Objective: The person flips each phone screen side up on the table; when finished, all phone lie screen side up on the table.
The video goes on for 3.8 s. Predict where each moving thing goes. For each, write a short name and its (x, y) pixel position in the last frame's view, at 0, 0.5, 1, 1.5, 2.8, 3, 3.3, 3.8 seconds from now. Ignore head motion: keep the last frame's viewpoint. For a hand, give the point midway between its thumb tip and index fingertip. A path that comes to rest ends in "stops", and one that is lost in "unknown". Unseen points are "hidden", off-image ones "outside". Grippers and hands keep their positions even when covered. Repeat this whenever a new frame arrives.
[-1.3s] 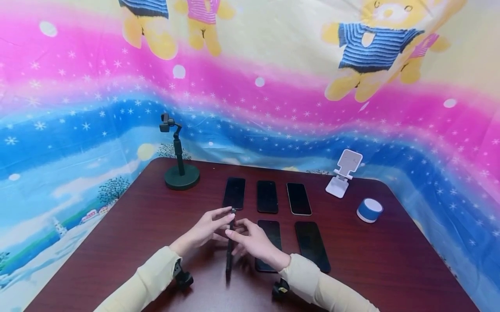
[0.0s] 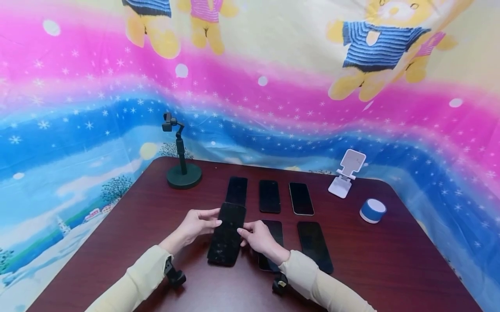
left hand: (217, 215) (216, 218) (216, 225) (216, 229) stops

